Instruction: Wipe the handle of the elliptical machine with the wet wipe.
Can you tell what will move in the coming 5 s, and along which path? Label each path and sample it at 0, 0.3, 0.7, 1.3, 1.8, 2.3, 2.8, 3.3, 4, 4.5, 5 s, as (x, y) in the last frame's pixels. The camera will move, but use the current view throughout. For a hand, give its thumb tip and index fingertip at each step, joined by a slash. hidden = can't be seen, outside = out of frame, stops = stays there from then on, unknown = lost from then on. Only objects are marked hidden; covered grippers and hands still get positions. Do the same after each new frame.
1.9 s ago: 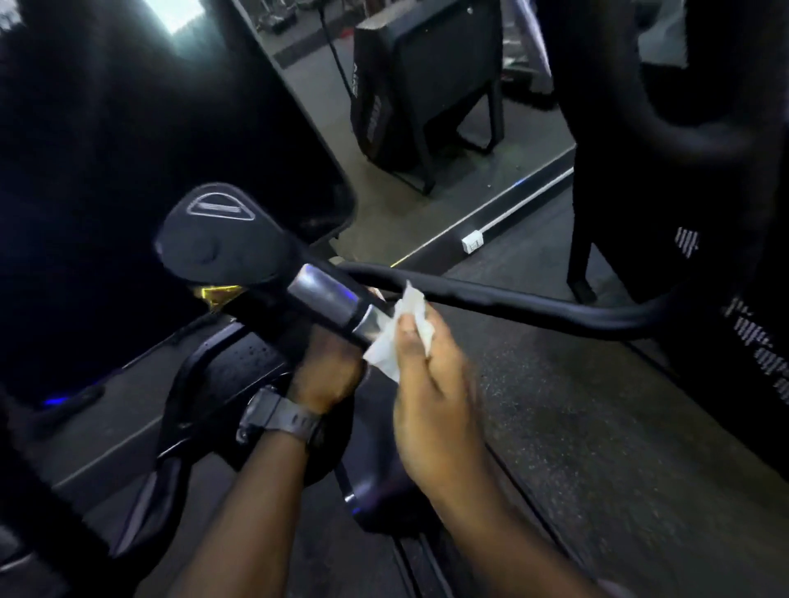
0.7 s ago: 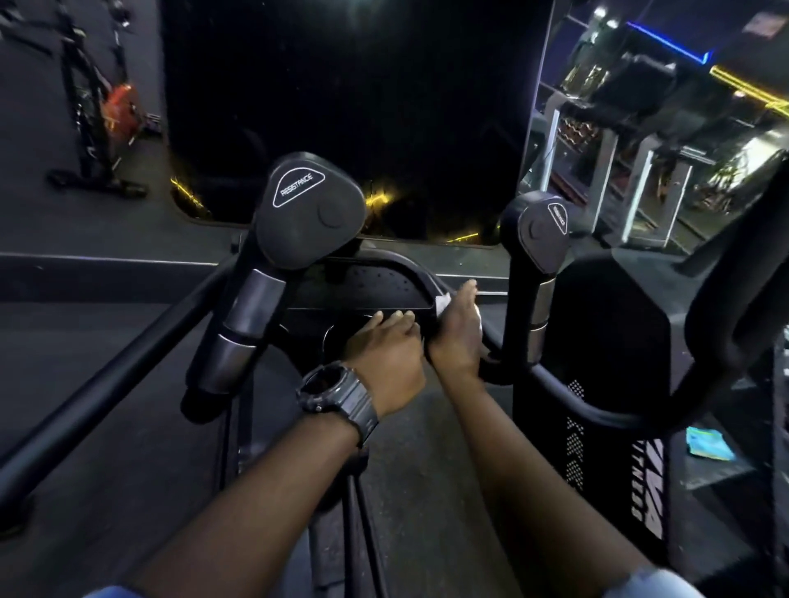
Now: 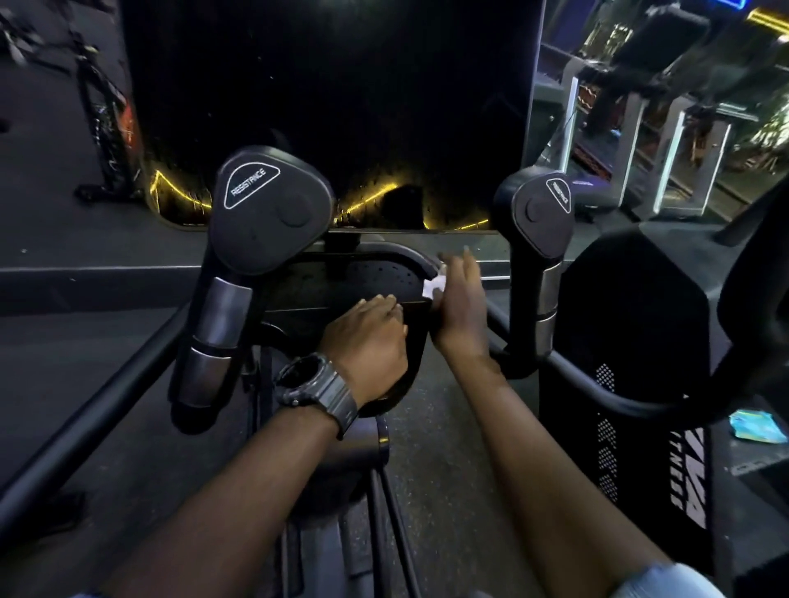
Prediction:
white wet wipe: (434, 286) (413, 293) (407, 286) (365, 284) (399, 268) (362, 265) (353, 265) (387, 246) (370, 308) (411, 316) (386, 373)
left hand: (403, 320)/(400, 300) (397, 319)/(395, 312) (370, 313)/(362, 310) (360, 300)/(353, 318) (357, 293)/(349, 302) (349, 292)/(348, 284) (349, 291)/(347, 287) (352, 288)/(348, 289) (347, 290)/(349, 287) (370, 321)/(371, 305) (347, 388)/(343, 352)
right hand: (441, 289)/(444, 262) (423, 289)/(420, 307) (423, 285)/(423, 287) (385, 282)/(379, 281) (415, 268)/(417, 267) (380, 261)/(380, 265) (384, 265)/(387, 266) (410, 247)/(409, 244) (396, 311)/(376, 295) (428, 341)/(405, 302) (417, 411)/(384, 360)

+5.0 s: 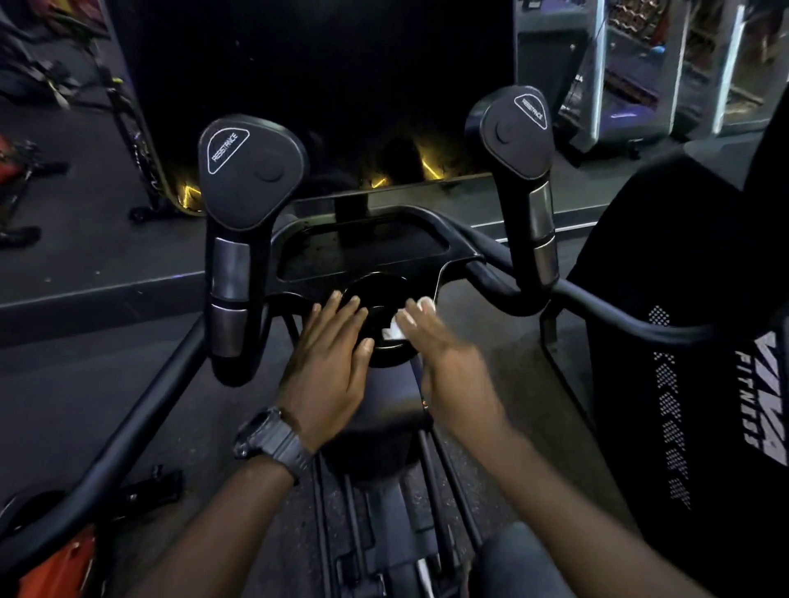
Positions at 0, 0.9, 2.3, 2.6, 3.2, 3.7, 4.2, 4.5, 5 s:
white wet wipe: (402, 323) (415, 324) (405, 256) (291, 277) (321, 275) (273, 237) (325, 255) (303, 268) (377, 247)
left hand: (365, 339)/(361, 310) (362, 344)/(364, 314) (338, 315)/(330, 278) (348, 318)/(318, 300) (348, 319)/(348, 322) (349, 316)/(345, 316) (346, 316)/(339, 304) (347, 315)/(331, 297) (346, 318)/(335, 296)
right hand: (436, 356)/(399, 311) (426, 333)/(431, 316) (433, 253)/(435, 243) (310, 263)/(299, 259) (330, 269)/(322, 267) (281, 247)/(279, 246) (335, 252)/(330, 248) (330, 266)/(313, 266) (386, 260)/(380, 251)

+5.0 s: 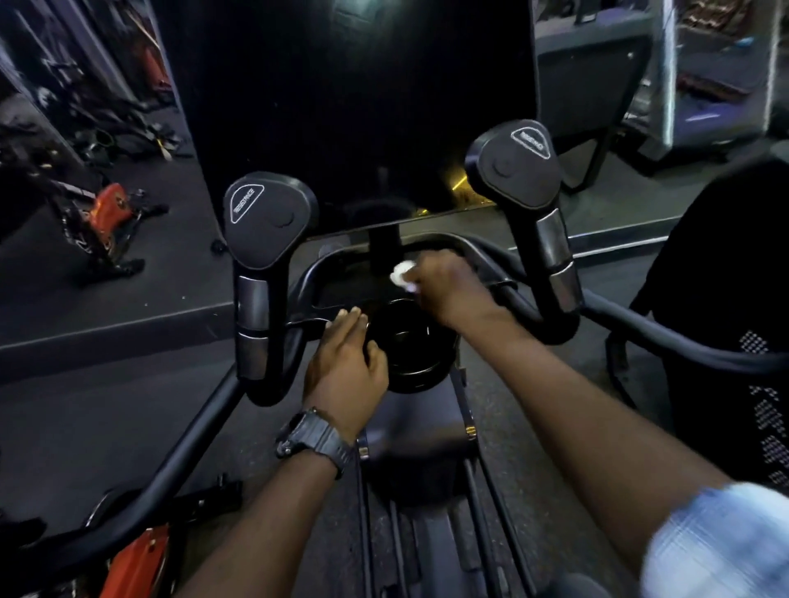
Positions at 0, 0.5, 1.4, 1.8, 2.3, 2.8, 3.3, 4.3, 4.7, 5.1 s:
white wet wipe: (403, 275) (320, 298) (401, 254) (345, 251) (384, 278) (331, 220) (214, 247) (299, 288) (296, 314) (287, 377)
left hand: (369, 344)/(361, 323) (340, 333)/(345, 317) (349, 338)/(352, 317) (357, 338)/(358, 323) (363, 306)/(361, 291) (311, 272)/(304, 198) (151, 289)/(203, 263) (142, 336)/(229, 320) (172, 339)/(233, 315) (188, 353)/(229, 324)
right hand: (412, 287)/(407, 278) (337, 303)/(333, 300) (416, 273)/(412, 269) (358, 273)/(355, 263) (403, 285)/(392, 284) (339, 237)/(325, 195) (231, 269)/(231, 250) (296, 291)/(285, 276) (292, 315)/(271, 317) (289, 376)/(270, 365)

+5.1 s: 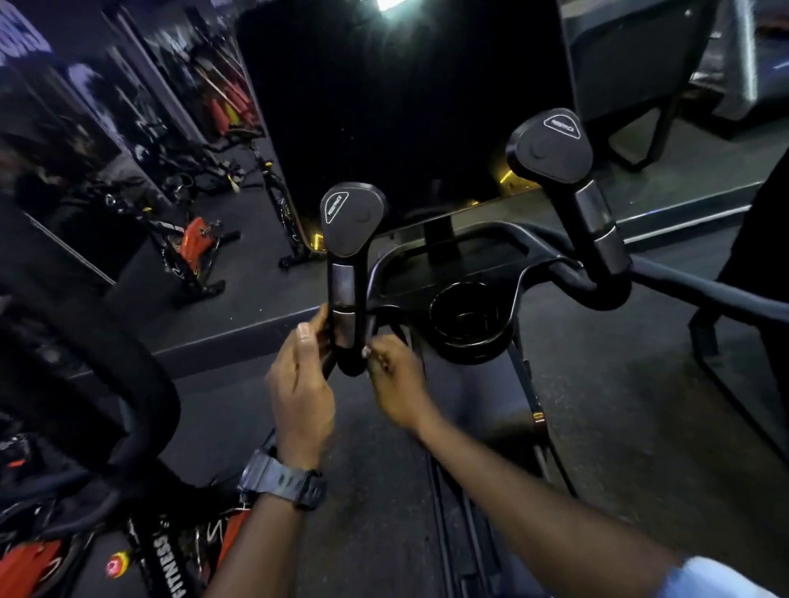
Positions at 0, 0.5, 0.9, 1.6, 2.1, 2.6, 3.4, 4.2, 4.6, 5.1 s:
white wet wipe: (367, 351) (375, 331) (371, 357) (345, 360) (305, 266) (316, 234) (352, 190) (317, 155) (244, 44) (250, 60)
left hand: (300, 325)/(323, 305) (301, 336)/(335, 318) (299, 333)/(335, 318) (274, 321)/(333, 315) (232, 292)/(331, 281) (207, 256)/(321, 243) (231, 231)/(328, 226) (222, 106)/(328, 163) (169, 41)/(226, 78) (181, 79)/(248, 91)
right hand: (368, 350)/(353, 342) (382, 342)/(371, 337) (358, 359)/(350, 350) (348, 363)/(345, 359) (322, 289)/(306, 271) (332, 254)/(317, 239) (359, 205)/(353, 195) (328, 167)/(290, 135) (257, 41)/(240, 34) (267, 55)/(256, 57)

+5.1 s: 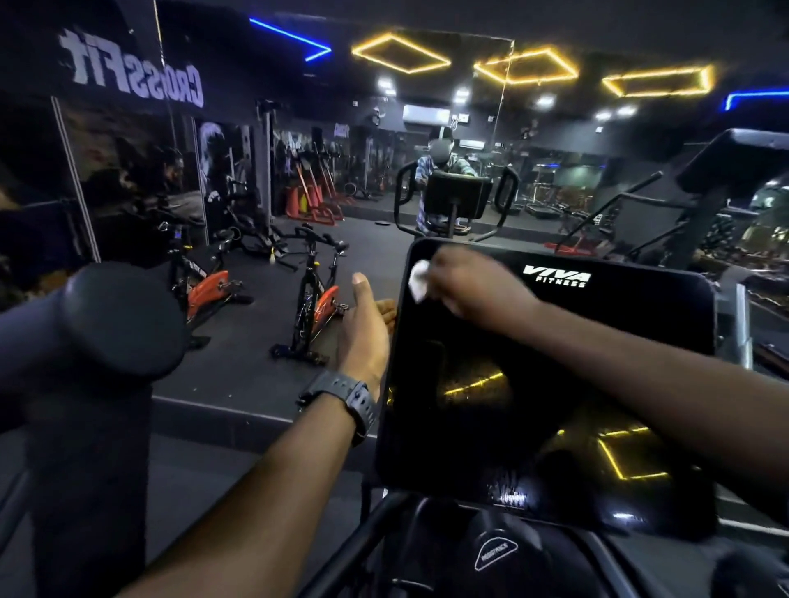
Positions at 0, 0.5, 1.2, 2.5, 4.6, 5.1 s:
white wet wipe: (419, 280) (443, 236) (398, 291) (414, 500) hidden hidden
left hand: (356, 275)/(402, 301) (359, 279)/(394, 300) (341, 287)/(396, 318) (339, 312)/(392, 358) unknown
right hand: (439, 287)/(424, 278) (457, 246)/(449, 237) (413, 300)/(393, 290) (433, 487)/(428, 491) unknown

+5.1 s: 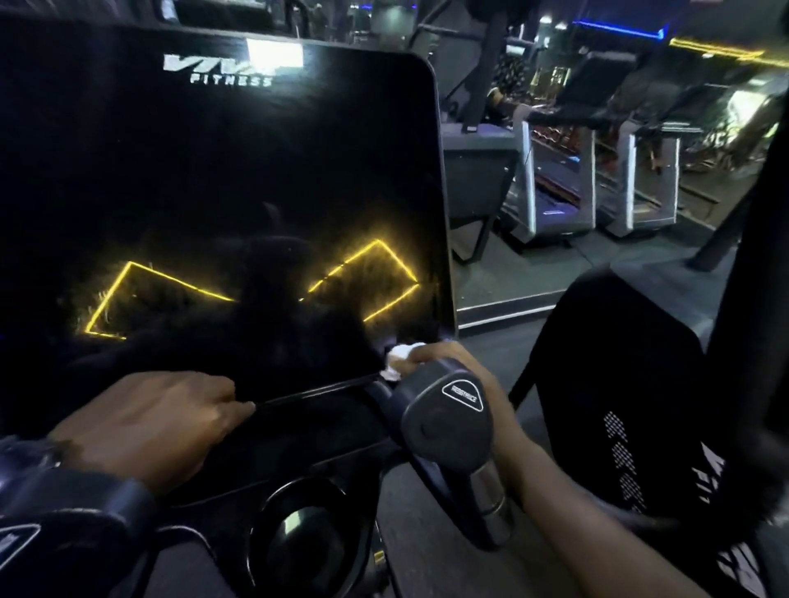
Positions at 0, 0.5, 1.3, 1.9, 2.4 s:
white wet wipe: hidden (450, 282) (435, 188) (432, 128) (417, 65)

